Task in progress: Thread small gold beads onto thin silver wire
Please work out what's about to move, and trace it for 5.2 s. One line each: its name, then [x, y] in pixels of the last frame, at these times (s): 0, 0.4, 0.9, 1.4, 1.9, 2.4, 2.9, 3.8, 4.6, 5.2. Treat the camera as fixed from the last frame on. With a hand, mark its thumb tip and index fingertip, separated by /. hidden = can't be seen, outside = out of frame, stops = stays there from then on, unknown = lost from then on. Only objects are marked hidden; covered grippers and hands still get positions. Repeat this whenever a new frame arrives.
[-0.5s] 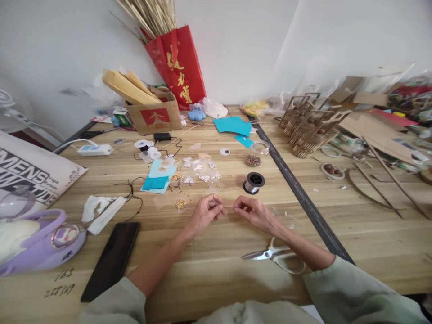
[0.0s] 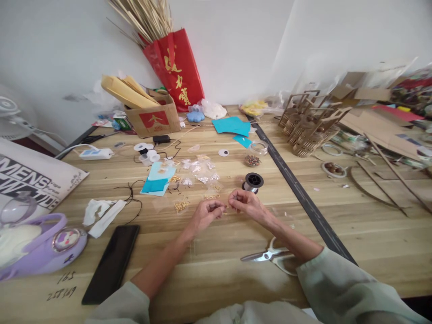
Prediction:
thin silver wire with gold beads: [227, 206] [225, 204] [223, 205] [220, 205] [218, 204] [219, 206] [222, 208] [223, 207] [231, 205] [234, 202]
left hand: [227, 209]/[226, 210] [224, 204]/[221, 209] [220, 203]/[219, 208] [216, 203]/[214, 205] [210, 199]/[208, 201] [212, 200]/[211, 203] [219, 205]/[217, 208] [221, 206]/[219, 208] [225, 213]/[221, 215] [225, 215]/[220, 217]
right hand: [229, 202]/[231, 204] [229, 203]/[228, 202] [233, 211]/[230, 214] [233, 211]/[233, 214] [231, 209]/[232, 213] [232, 214]/[229, 218] [231, 216]/[230, 219] [230, 209]/[229, 212] [242, 199]/[243, 202] [254, 189]/[251, 189]

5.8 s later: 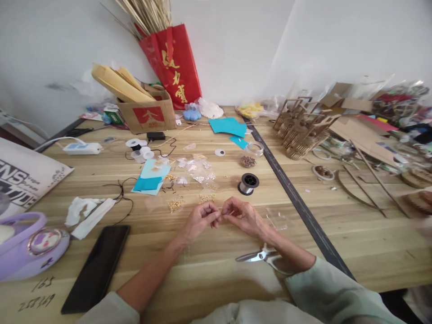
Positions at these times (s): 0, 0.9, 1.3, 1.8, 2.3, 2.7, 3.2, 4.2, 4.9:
left hand: [223, 213]/[219, 217] [220, 210]/[216, 213] [218, 209]/[214, 210] [221, 212]/[218, 214] [226, 215]/[222, 220] [226, 216]/[222, 219] [220, 212]/[218, 215] [227, 221]/[223, 223] [227, 224]/[223, 227]
right hand: [223, 217]/[224, 213] [224, 221]/[220, 221] [225, 220]/[218, 221] [226, 216]/[221, 214] [227, 217]/[222, 218] [226, 216]/[223, 218] [230, 214]/[229, 215] [227, 217]/[224, 218] [225, 219]/[224, 221]

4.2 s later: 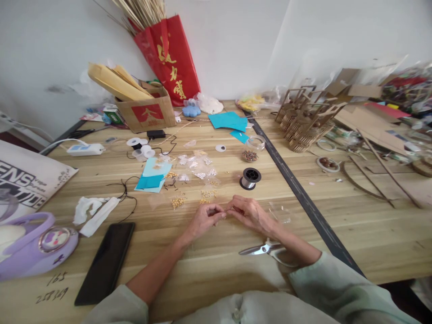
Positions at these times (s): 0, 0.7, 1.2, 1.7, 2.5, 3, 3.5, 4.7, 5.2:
thin silver wire with gold beads: [225, 212] [226, 214] [226, 213] [226, 212] [225, 205] [223, 201] [219, 196] [220, 205] [221, 204]
left hand: [229, 215]/[225, 218] [229, 219]/[225, 222] [229, 219]/[224, 222] [229, 218]/[225, 220] [222, 205]/[217, 209] [206, 194]/[204, 197] [180, 184]/[179, 188] [177, 209]/[178, 210] [179, 211]/[180, 213]
right hand: [228, 212]/[226, 213] [227, 214]/[226, 216] [227, 213]/[226, 215] [230, 209]/[226, 209] [236, 206]/[234, 209] [241, 207]/[236, 206] [254, 205]/[247, 205] [253, 208]/[247, 210] [257, 205]/[252, 208]

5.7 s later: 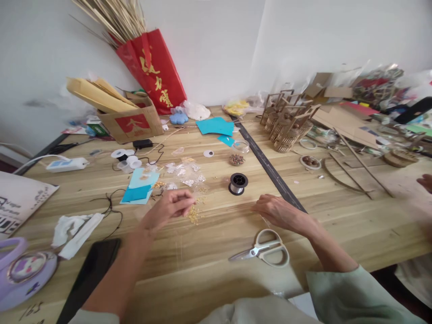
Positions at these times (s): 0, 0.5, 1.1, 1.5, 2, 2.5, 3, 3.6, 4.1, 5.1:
black spool of silver wire: [238, 184] [240, 183] [246, 179] stops
thin silver wire with gold beads: [248, 209] [254, 209] [238, 228] [230, 237] [223, 212] [214, 229] [207, 225] [212, 217] [214, 221] [213, 221]
left hand: [193, 201]/[193, 207] [245, 194]/[235, 171] [245, 188]/[236, 167] [245, 184]/[237, 167] [228, 196]/[230, 198] [234, 280]/[236, 284] [198, 229]/[200, 231] [220, 221]/[223, 218] [224, 226]/[223, 229] [220, 223]/[219, 226]
right hand: [260, 210]/[260, 218] [263, 211]/[262, 217] [249, 238]/[248, 244] [238, 245]/[239, 251] [236, 216]/[226, 219] [228, 233]/[212, 229] [229, 237]/[214, 231] [229, 230]/[214, 222] stops

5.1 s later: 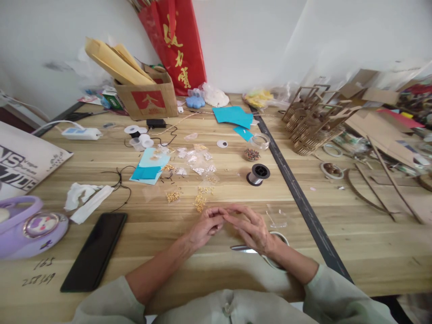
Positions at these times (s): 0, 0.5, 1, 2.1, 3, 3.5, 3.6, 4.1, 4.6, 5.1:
thin silver wire with gold beads: [223, 214] [226, 218] [230, 219] [229, 217] [231, 220] [231, 222] [231, 221] [232, 222] [227, 226] [225, 231]
left hand: [230, 217]/[227, 219] [228, 222]/[225, 226] [228, 226]/[229, 232] [227, 219]/[229, 221] [230, 221]/[226, 226] [235, 224]/[228, 227] [236, 225]/[228, 227] [234, 225]/[226, 226] [235, 229]/[228, 229] [235, 227]/[229, 231]
right hand: [236, 225]/[224, 218] [238, 224]/[229, 218] [235, 220]/[230, 222] [232, 218]/[229, 220] [237, 223]/[230, 219] [242, 227]/[231, 221] [243, 227]/[230, 222] [240, 227]/[234, 225] [237, 235]/[228, 233] [238, 244]/[222, 241]

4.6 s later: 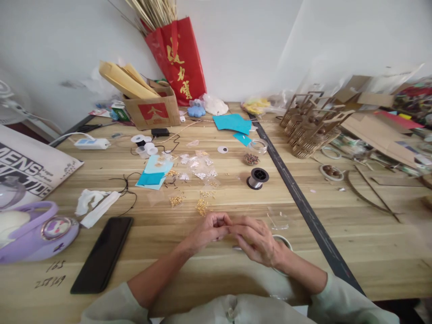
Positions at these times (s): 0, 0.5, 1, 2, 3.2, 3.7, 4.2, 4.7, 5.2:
thin silver wire with gold beads: [228, 227] [226, 231] [224, 238] [231, 240] [222, 234] [234, 217] [234, 210] [232, 212] [234, 216]
left hand: [236, 229]/[229, 231] [236, 228]/[230, 232] [240, 235]/[234, 237] [238, 231]/[235, 236] [235, 222]/[232, 228] [233, 219]/[230, 226] [228, 214]/[234, 219] [231, 215]/[233, 219] [234, 220]/[233, 224]
right hand: [238, 236]/[229, 233] [239, 244]/[224, 241] [231, 256]/[222, 255] [232, 279]/[220, 277] [226, 270]/[205, 264] [238, 216]/[236, 219] [242, 202]/[240, 209] [239, 203]/[239, 210] [238, 201]/[239, 208]

